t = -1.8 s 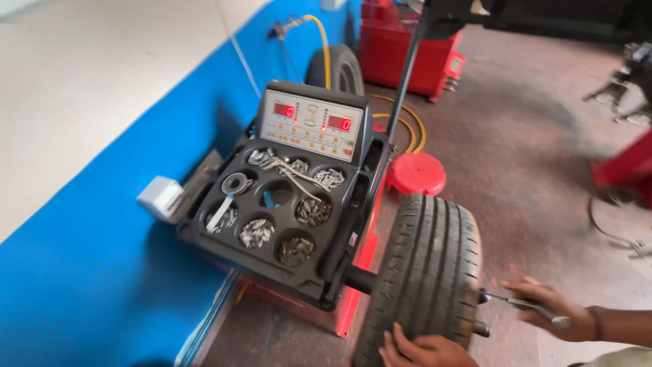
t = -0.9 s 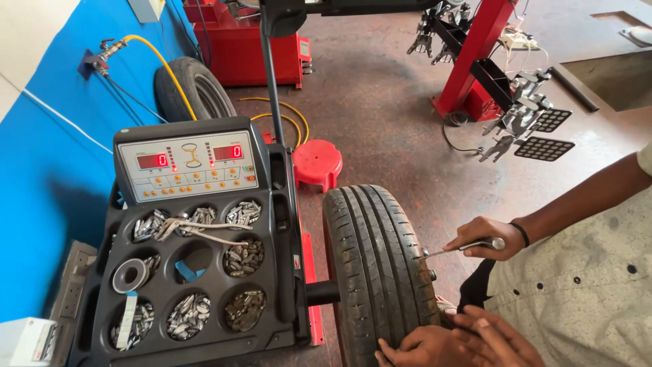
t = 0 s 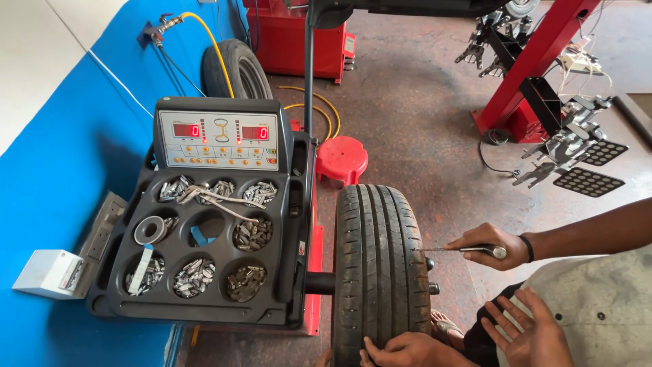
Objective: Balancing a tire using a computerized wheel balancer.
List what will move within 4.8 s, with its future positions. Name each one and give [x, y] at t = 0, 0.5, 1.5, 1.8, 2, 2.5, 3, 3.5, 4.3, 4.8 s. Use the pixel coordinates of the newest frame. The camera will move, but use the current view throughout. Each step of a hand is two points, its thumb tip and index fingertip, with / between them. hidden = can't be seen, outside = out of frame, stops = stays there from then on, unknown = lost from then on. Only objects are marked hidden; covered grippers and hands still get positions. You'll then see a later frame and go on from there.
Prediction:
black car tire on wheel: [380, 273] [385, 278] [386, 272] [384, 273] [387, 275] [386, 275] [386, 269] [386, 263] [382, 262] [388, 257]
metal screwdriver with silver handle: [464, 249] [464, 249] [535, 295] [504, 339] hidden hidden hidden hidden hidden hidden
left hand: [378, 348]/[369, 340] outside/[336, 356] [409, 272]/[377, 240] [426, 330]/[397, 292] [428, 306]/[396, 268] [398, 360]/[364, 331] [400, 330]/[361, 301] [435, 288]/[401, 252] [424, 305]/[384, 272] [416, 326]/[358, 305]
right hand: [524, 290]/[518, 297] [510, 288]/[507, 289] [577, 298]/[522, 299] [534, 313]/[518, 322] [516, 283]/[497, 282] [514, 257]/[492, 255] [511, 258]/[490, 255] [467, 239]/[439, 221] [409, 231]/[360, 199] [455, 299]/[440, 269]

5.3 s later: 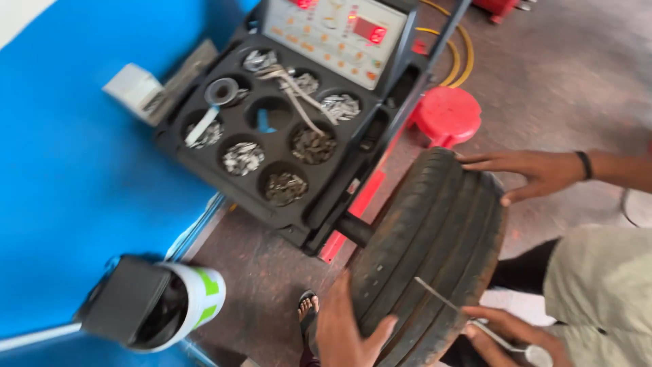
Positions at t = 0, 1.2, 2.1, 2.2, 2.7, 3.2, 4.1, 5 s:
black car tire on wheel: [428, 260] [391, 255] [391, 270] [382, 267] [376, 259] [381, 265] [375, 266] [387, 291]
metal screwdriver with silver handle: [481, 323] [418, 251] [438, 248] [427, 242] [444, 240] [424, 224] [440, 235] [443, 218]
left hand: [395, 317]/[344, 269] [378, 303]/[323, 274] [379, 301]/[325, 275] [380, 303]/[326, 277] [378, 298]/[324, 272] [384, 294]/[329, 269] [392, 280]/[331, 259] [394, 268]/[335, 260]
right hand: [473, 325]/[468, 311] [430, 273]/[417, 246] [456, 258]/[431, 235] [462, 261]/[429, 235] [476, 153]/[457, 139] [487, 172]/[469, 158] [486, 187]/[473, 173] [445, 236]/[434, 216]

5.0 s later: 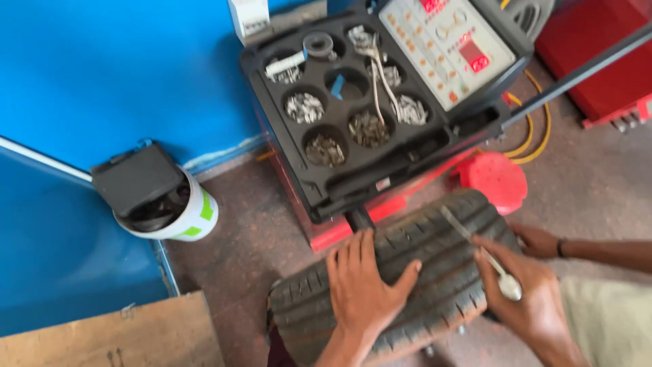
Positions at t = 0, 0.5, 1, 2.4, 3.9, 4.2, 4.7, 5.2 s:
black car tire on wheel: [397, 280] [392, 267] [393, 257] [402, 260] [396, 256] [412, 263] [444, 279] [449, 285]
metal screwdriver with silver handle: [482, 250] [444, 260] [426, 219] [466, 250] [440, 243] [468, 256] [487, 315] outside
left hand: [416, 264]/[366, 230] [417, 260]/[370, 225] [401, 251]/[365, 219] [390, 261]/[358, 232] [400, 270]/[368, 234] [401, 280]/[373, 242] [420, 274]/[402, 222] [423, 278]/[402, 226]
right hand: [474, 266]/[475, 244] [460, 287]/[445, 254] [431, 239]/[431, 219] [468, 270]/[471, 253] [443, 257]/[443, 245] [454, 263]/[459, 250] outside outside/[509, 361]

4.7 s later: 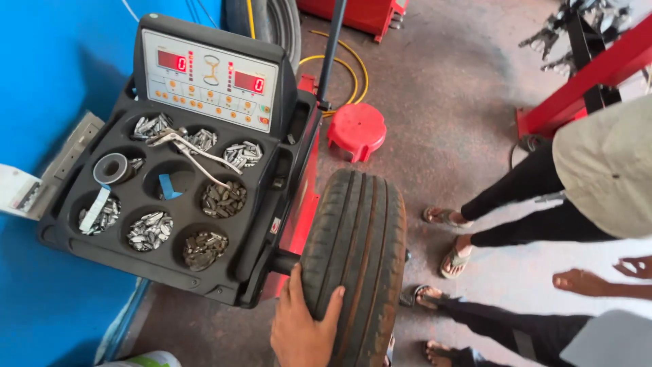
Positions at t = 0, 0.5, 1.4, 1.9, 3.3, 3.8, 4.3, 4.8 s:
black car tire on wheel: [351, 270] [359, 270] [361, 266] [360, 265] [363, 284] [367, 274] [369, 287] [365, 279]
metal screwdriver with silver handle: [396, 264] [441, 281] [449, 255] [430, 255] [433, 277] [439, 275] [438, 292] [437, 292]
left hand: [334, 285]/[288, 262] [339, 286]/[291, 264] [346, 282]/[302, 259] [347, 280]/[302, 259] [354, 273]/[307, 255] [357, 260]/[309, 245] [361, 253]/[313, 240] [356, 251]/[309, 239]
right hand: [466, 344]/[469, 330] [442, 291]/[437, 272] [451, 266]/[440, 251] [432, 267]/[425, 251] [447, 292]/[439, 274] [435, 279]/[426, 265] [444, 296]/[434, 281] [439, 296]/[426, 281]

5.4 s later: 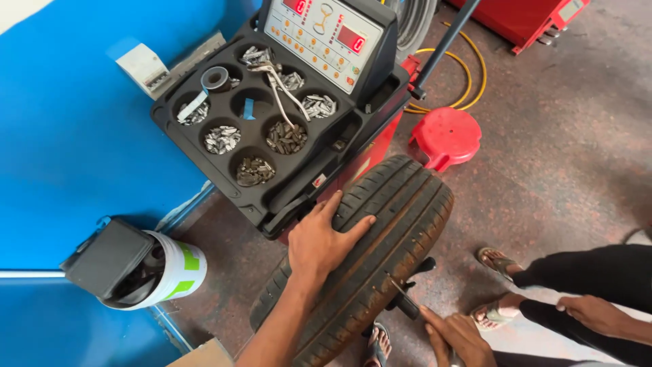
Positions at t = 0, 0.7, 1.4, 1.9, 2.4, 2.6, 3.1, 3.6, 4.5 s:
black car tire on wheel: [357, 260] [361, 246] [356, 246] [365, 236] [352, 255] [350, 254] [356, 268] [346, 270] [316, 260]
metal screwdriver with silver handle: [426, 318] [423, 309] [425, 296] [446, 306] [464, 314] [470, 318] [441, 320] [420, 322] [318, 263]
left hand: [372, 222]/[337, 191] [375, 217]/[340, 189] [322, 232]/[296, 219] [355, 239]/[317, 209] [447, 331]/[449, 310] [428, 327]/[426, 284] [331, 259]/[302, 233] [321, 256]/[291, 236] [289, 273]/[263, 251]
right hand: [429, 326]/[426, 305] [424, 301]/[424, 284] [429, 307]/[425, 291] [424, 311]/[424, 296] unknown

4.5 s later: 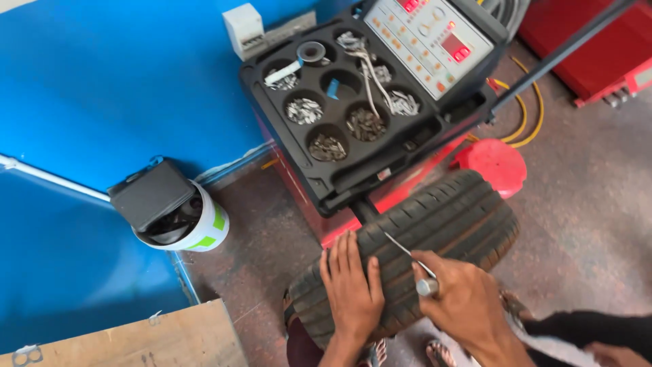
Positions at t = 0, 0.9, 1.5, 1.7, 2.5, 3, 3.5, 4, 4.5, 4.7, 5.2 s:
black car tire on wheel: [402, 255] [413, 253] [405, 254] [411, 250] [449, 255] [428, 234] [433, 246] [439, 240] [435, 230] [441, 228] [433, 221]
metal screwdriver with silver handle: [413, 258] [399, 267] [450, 229] [442, 236] [442, 314] [503, 247] [472, 320] [481, 222] [451, 223] [445, 235] [413, 213]
left hand: [371, 259]/[349, 232] [363, 270]/[344, 242] [393, 268]/[350, 237] [394, 272]/[350, 238] [415, 259]/[389, 217] [421, 233]/[400, 192] [395, 248]/[383, 213] [405, 237]/[383, 211] [391, 250]/[371, 220] stops
right hand: [414, 271]/[413, 252] [410, 287]/[411, 267] [455, 239]/[447, 226] [449, 256]/[438, 232] [436, 333]/[448, 318] [481, 266]/[500, 255] [461, 323]/[471, 311] [479, 221]/[480, 213] [450, 238]/[449, 223] [451, 236]/[453, 223] [425, 238]/[426, 224]

